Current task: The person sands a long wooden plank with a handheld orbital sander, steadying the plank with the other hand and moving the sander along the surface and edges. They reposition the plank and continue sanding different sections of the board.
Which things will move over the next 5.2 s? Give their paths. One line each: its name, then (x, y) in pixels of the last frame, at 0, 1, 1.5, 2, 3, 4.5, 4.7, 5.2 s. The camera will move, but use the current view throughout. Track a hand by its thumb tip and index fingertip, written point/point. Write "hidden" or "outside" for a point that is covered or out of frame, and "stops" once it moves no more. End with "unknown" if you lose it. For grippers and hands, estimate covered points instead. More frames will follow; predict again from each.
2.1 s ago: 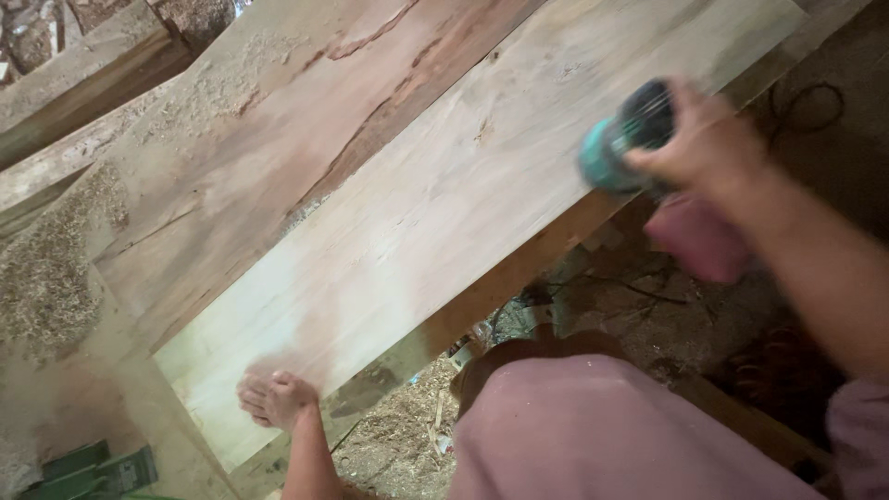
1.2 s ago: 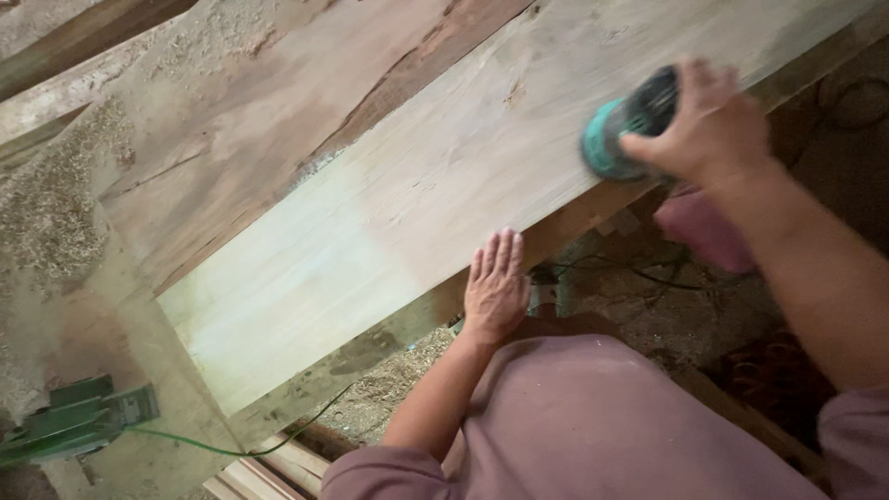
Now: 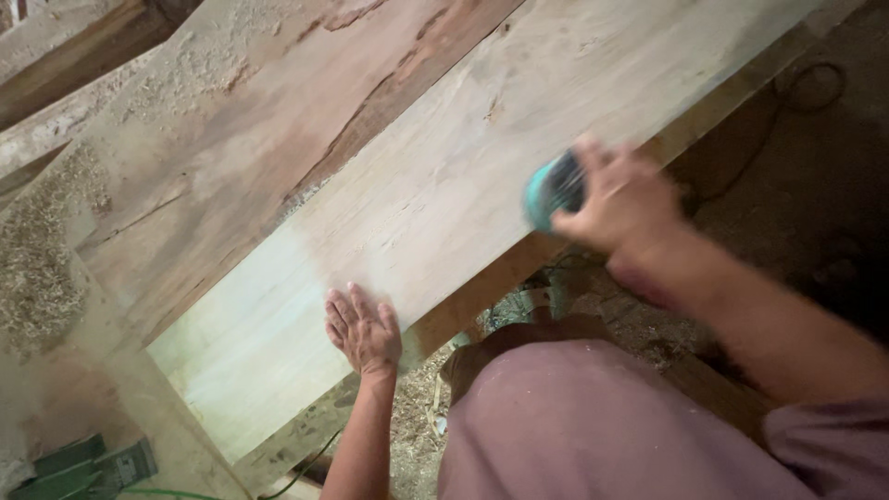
teal orbital sander with red dust bag: (563, 192) (720, 81) (710, 76) (700, 71) (669, 128) (426, 286) (402, 298) (569, 164)
left hand: (384, 305)/(348, 284) (320, 319)/(283, 315) (316, 333)/(280, 331) (326, 328)/(293, 322) (283, 366)/(249, 363) (282, 360)/(247, 359) (278, 362)/(243, 358) (277, 369)/(246, 364)
right hand: (562, 224)/(587, 145) (716, 72)/outside unknown

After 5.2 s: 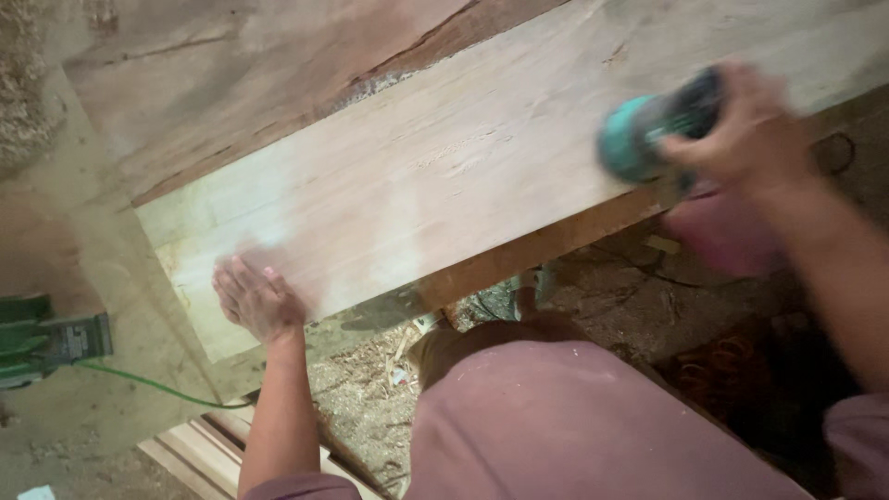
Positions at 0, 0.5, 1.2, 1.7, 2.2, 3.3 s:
teal orbital sander with red dust bag: (660, 135) (717, 131) (372, 285) (210, 340) (313, 271) outside
left hand: (269, 270)/(233, 256) (278, 273)/(242, 261) (220, 371)/(191, 364) outside (253, 404)/(231, 393) (391, 224)/(346, 203)
right hand: (667, 147)/(720, 70) (713, 144)/(744, 78) (408, 300)/(356, 245) (234, 343)/(156, 313) (339, 288)/(297, 224) outside

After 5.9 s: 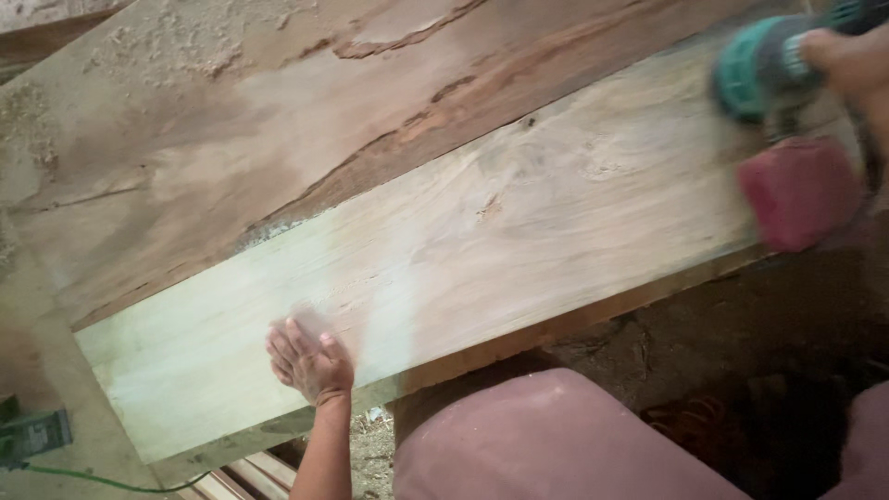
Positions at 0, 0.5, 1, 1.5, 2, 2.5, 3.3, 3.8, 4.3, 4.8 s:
teal orbital sander with red dust bag: (781, 69) (739, 58) (698, 46) (486, 130) (673, 54) (683, 88) (454, 224) (605, 103) (598, 99) (617, 139)
left hand: (328, 336)/(287, 319) (327, 339)/(288, 322) (334, 333)/(294, 317) (332, 325)/(293, 308) (336, 327)/(296, 311) (336, 325)/(296, 309) (323, 318)/(289, 299) (334, 319)/(296, 302) (297, 296)/(256, 282) (263, 268)/(217, 259)

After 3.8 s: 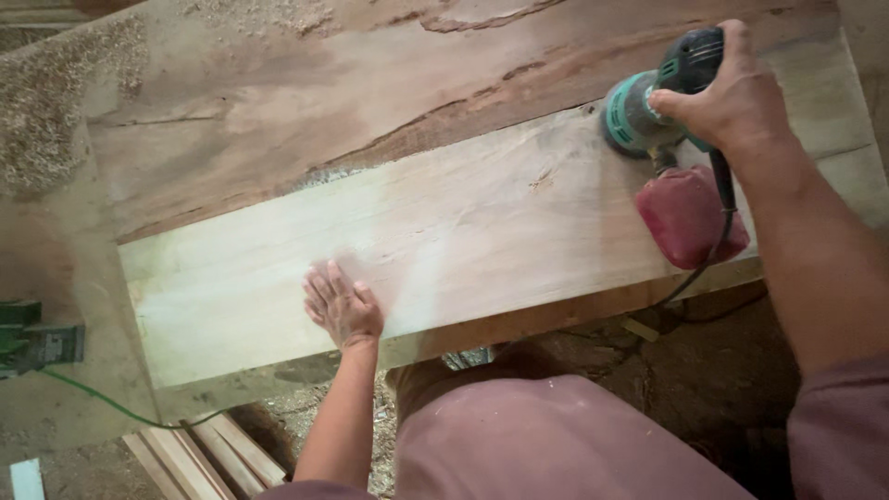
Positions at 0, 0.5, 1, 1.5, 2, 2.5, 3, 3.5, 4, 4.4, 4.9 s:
teal orbital sander with red dust bag: (660, 108) (652, 106) (667, 143) (633, 138) (609, 120) (663, 110) (594, 130) (650, 117) (504, 166) (423, 174) (620, 118)
left hand: (361, 284)/(328, 261) (329, 256)/(293, 236) (303, 223)/(262, 207) (310, 222)/(268, 206) stops
right hand: (654, 104)/(729, 23) (653, 96)/(728, 17) (670, 148)/(749, 70) (636, 144)/(713, 60) (612, 119)/(676, 35) (680, 103)/(751, 21) (597, 130)/(655, 49) (659, 110)/(723, 40) (498, 174)/(540, 104) (411, 197)/(429, 128) (624, 107)/(681, 44)

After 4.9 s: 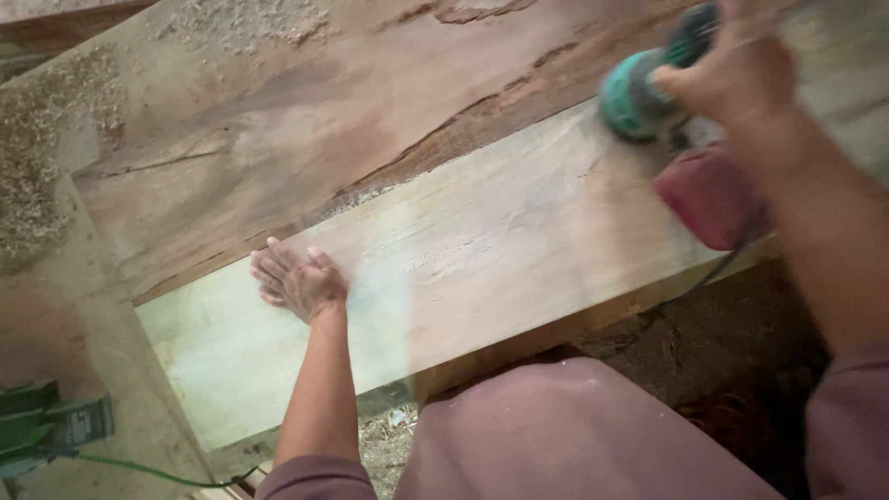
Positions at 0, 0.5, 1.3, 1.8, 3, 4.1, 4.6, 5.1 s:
teal orbital sander with red dust bag: (656, 89) (654, 75) (402, 191) (465, 156) (181, 318) (192, 318) (193, 323) (192, 337)
left hand: (314, 250)/(267, 240) (324, 251)/(274, 241) (317, 258)/(291, 229) (211, 328)/(183, 326) (249, 388)/(214, 381) (232, 396)/(204, 393) (226, 406)/(205, 394) (225, 412)/(203, 397)
right hand: (660, 76)/(720, 1) (658, 73)/outside (403, 201)/(394, 118) (475, 156)/(478, 86) (188, 322)/(117, 271) (210, 322)/(135, 280) (209, 330)/(141, 282) (215, 340)/(139, 303)

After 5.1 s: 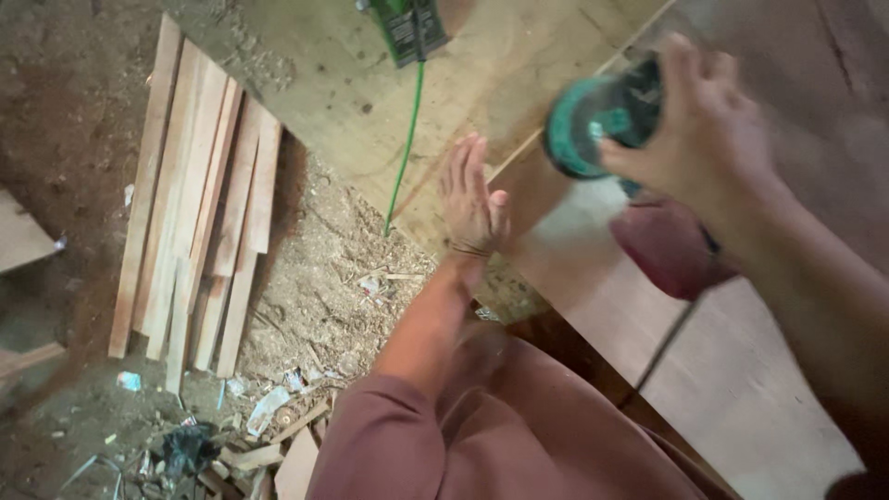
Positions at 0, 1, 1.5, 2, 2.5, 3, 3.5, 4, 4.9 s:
teal orbital sander with red dust bag: (611, 125) (609, 134) (614, 140) (649, 115) (709, 132) (823, 267) (871, 358) (851, 327) (667, 52)
left hand: (500, 189)/(479, 138) (504, 193)/(483, 141) (507, 189)/(485, 139) (504, 187)/(484, 139) (500, 182)/(479, 137) (535, 176)/(523, 119) (701, 216)/(733, 159) (637, 135)/(662, 79) (501, 151)/(490, 119)
right hand: (611, 155)/(665, 45) (615, 176)/(667, 68) (619, 173)/(676, 67) (653, 132)/(727, 37) (716, 151)/(806, 51) (836, 290)/outside (880, 363)/outside (858, 342)/outside (664, 41)/(709, 15)

